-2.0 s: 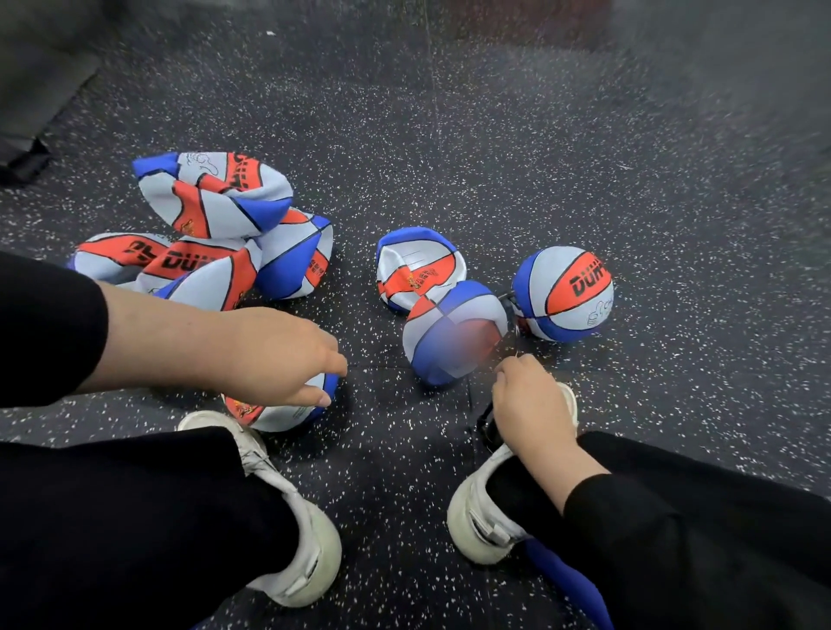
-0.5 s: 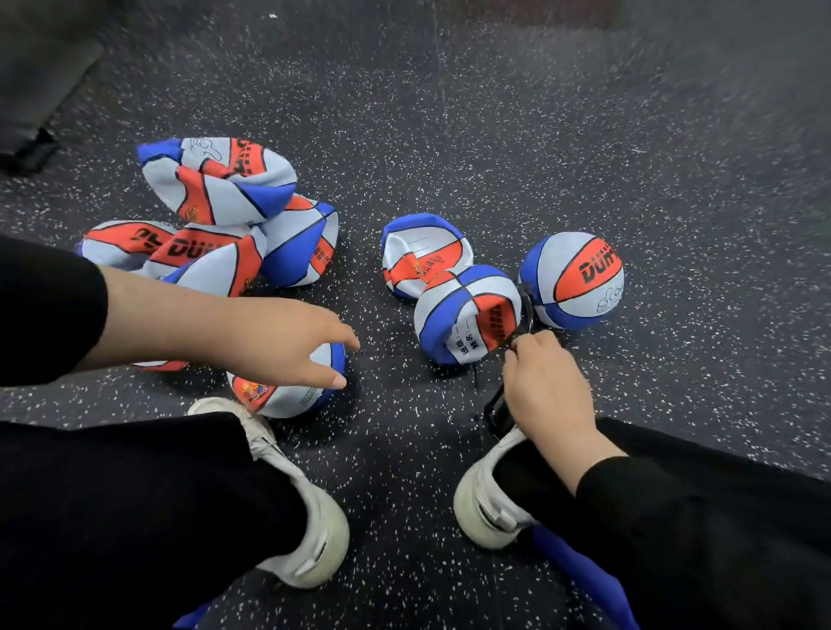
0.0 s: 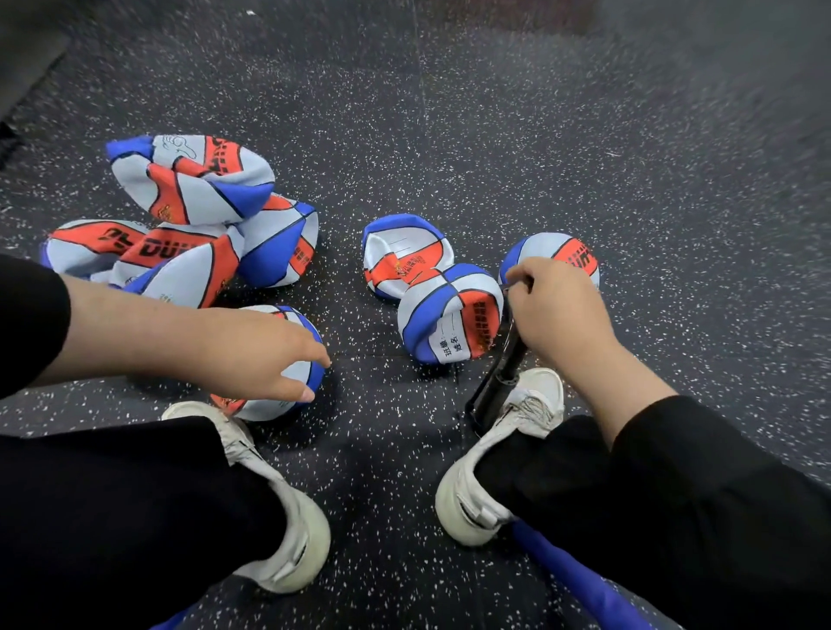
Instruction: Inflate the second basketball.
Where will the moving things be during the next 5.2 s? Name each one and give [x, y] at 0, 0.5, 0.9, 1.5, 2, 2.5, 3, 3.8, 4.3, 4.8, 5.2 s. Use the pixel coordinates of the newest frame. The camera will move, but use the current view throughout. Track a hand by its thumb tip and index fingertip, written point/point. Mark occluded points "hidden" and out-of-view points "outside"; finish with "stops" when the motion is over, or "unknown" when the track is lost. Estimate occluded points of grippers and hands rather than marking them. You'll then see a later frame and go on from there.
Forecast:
black air pump with hose: [501, 372] [478, 407] [494, 386] [497, 377] [482, 403] [494, 383] [481, 402] [482, 401] [488, 393] [482, 403] [487, 396]
right hand: [527, 281]/[509, 278] [490, 371]/[488, 378] [514, 303]/[506, 308] [518, 295]/[507, 291] [483, 341]/[492, 355] [511, 309]/[508, 319] [460, 344]/[491, 354] [475, 334]/[500, 356] [489, 336]/[506, 358] [479, 352]/[495, 369] [486, 333]/[503, 359]

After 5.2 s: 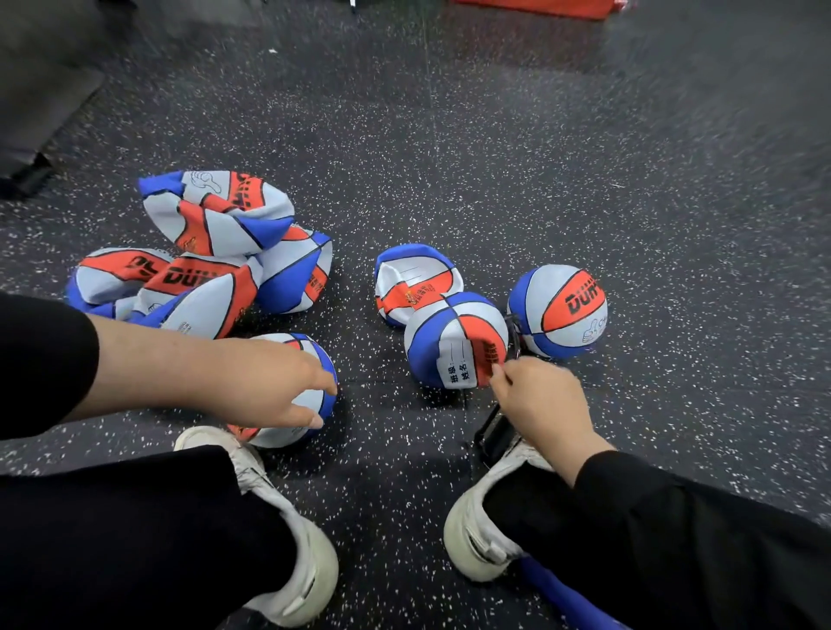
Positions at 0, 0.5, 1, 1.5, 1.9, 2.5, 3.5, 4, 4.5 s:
black air pump with hose: [497, 429] [502, 417] [494, 433] [507, 415] [479, 447] [498, 424] [496, 432] [508, 408] [490, 439]
left hand: [323, 422]/[340, 394] [327, 425]/[341, 400] [329, 424]/[346, 398] [329, 416]/[348, 390] [335, 405]/[352, 379] [332, 416]/[347, 389] [335, 412]/[352, 386] [333, 418]/[351, 392] [331, 418]/[347, 391]
right hand: [497, 366]/[513, 391] [466, 331]/[496, 356] [495, 378]/[501, 390] [500, 331]/[525, 357] [470, 398]/[479, 412] [503, 341]/[519, 368] [502, 359]/[514, 382] [505, 324]/[529, 345] [465, 375]/[491, 398]

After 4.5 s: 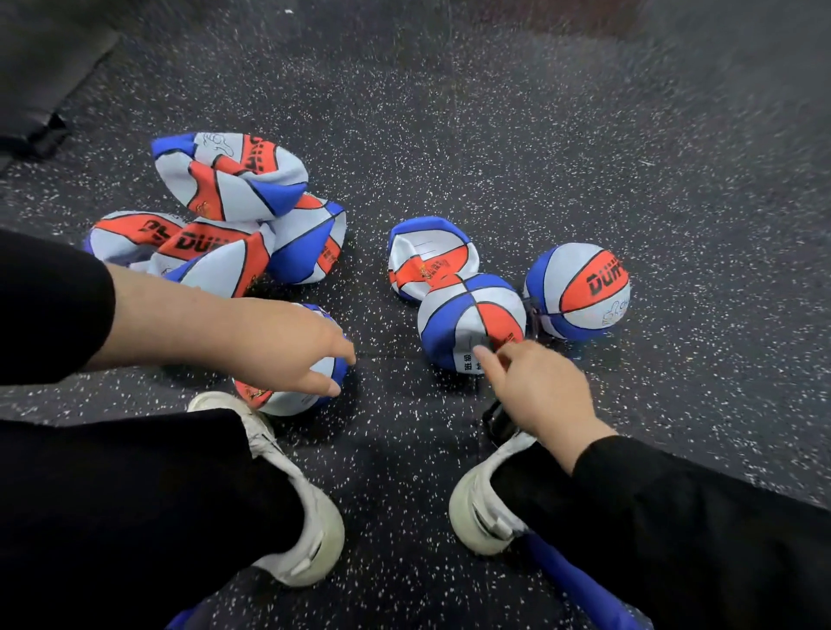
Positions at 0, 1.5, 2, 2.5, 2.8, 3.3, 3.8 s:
black air pump with hose: [501, 418] [504, 416] [509, 407] [510, 406] [523, 393] [503, 417] [507, 414]
right hand: [478, 353]/[503, 377] [504, 363]/[513, 376] [497, 328]/[524, 350] [519, 347]/[531, 363] [536, 293]/[557, 324] [503, 364]/[517, 381] [516, 341]/[527, 365]

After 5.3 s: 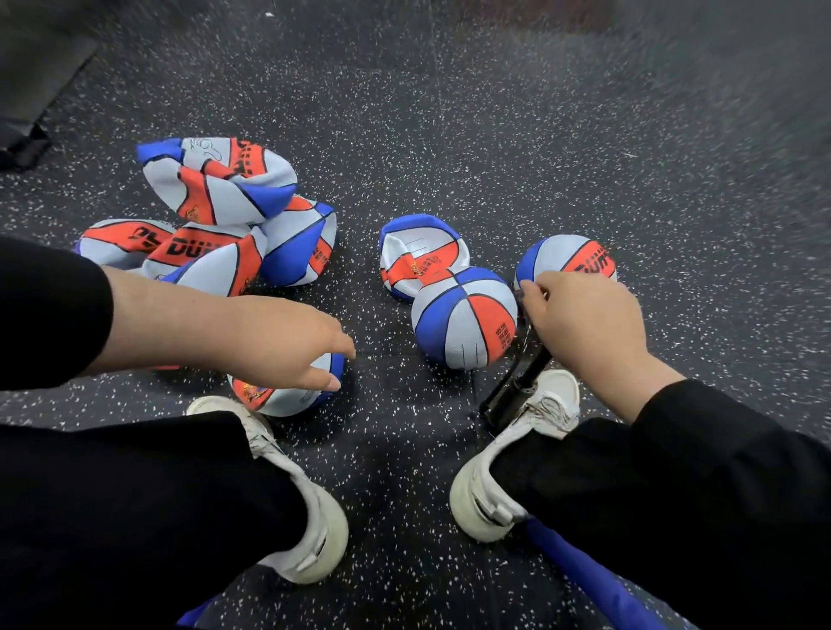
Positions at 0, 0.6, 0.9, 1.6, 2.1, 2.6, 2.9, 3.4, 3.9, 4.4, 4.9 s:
red, white and blue basketball: [465, 317] [465, 317] [465, 317] [465, 317] [465, 317] [465, 317] [465, 317] [465, 317] [470, 316] [462, 319] [429, 327]
black air pump with hose: [522, 383] [503, 397] [522, 382] [517, 379] [490, 411] [524, 375] [504, 400] [505, 411] [515, 391] [512, 391] [519, 397]
left hand: [343, 381]/[361, 356] [333, 381]/[351, 353] [341, 378]/[358, 351] [339, 377]/[355, 352] [337, 370]/[352, 345] [342, 373]/[358, 349] [339, 368]/[356, 343] [404, 317]/[425, 285] [469, 309]/[473, 273] [503, 305]/[470, 266] [452, 328]/[437, 268]
right hand: [534, 277]/[556, 309] [509, 331]/[524, 350] [540, 280]/[558, 310] [525, 288]/[542, 309] [496, 370]/[507, 380] [546, 288]/[538, 286] [513, 350]/[522, 351] [478, 351]/[495, 352] [516, 300]/[533, 282] [507, 298]/[519, 291] [473, 314]/[474, 279]

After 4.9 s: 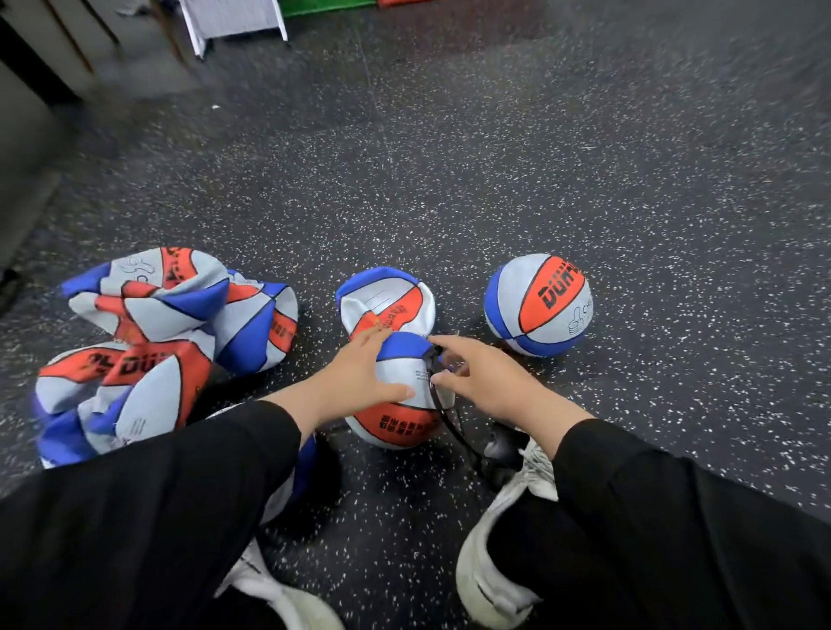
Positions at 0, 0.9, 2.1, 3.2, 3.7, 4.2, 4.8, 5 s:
red, white and blue basketball: [397, 391] [401, 397] [399, 397] [407, 399] [394, 388] [383, 379] [441, 327] [444, 333]
left hand: [414, 393]/[391, 328] [428, 408]/[419, 335] [430, 407]/[419, 337] [433, 415]/[432, 342] [416, 375]/[366, 322] [390, 341]/[350, 339] [423, 269]/[393, 309] [429, 281]/[392, 301]
right hand: [432, 374]/[428, 333] [426, 358]/[439, 364] [422, 366]/[448, 379] [444, 369]/[465, 372] [476, 332]/[496, 358] [447, 327]/[462, 358] [495, 304]/[499, 342] [502, 307]/[498, 338]

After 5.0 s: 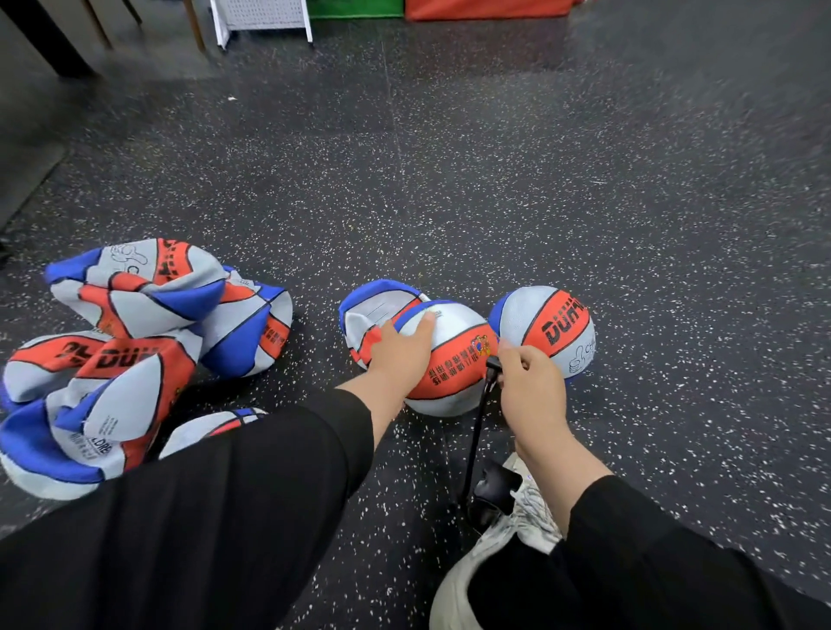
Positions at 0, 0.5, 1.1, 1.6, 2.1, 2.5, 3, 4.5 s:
red, white and blue basketball: [443, 359] [450, 388] [442, 398] stops
black air pump with hose: [492, 494] [492, 494] [483, 508] [482, 507] [483, 508] [484, 507] [483, 513] [487, 504]
left hand: [434, 305]/[392, 319] [428, 346]/[416, 337] [439, 358]/[460, 338] [413, 383]/[413, 395] [432, 385]/[434, 402] [432, 389]/[426, 411] [426, 396]/[433, 390] [428, 371]/[438, 394]
right hand: [506, 340]/[500, 373] [496, 342]/[488, 367] [455, 367]/[452, 389] [477, 365]/[458, 380] [477, 366]/[457, 382] [472, 369]/[453, 386] [465, 376]/[433, 394] [510, 359]/[469, 410]

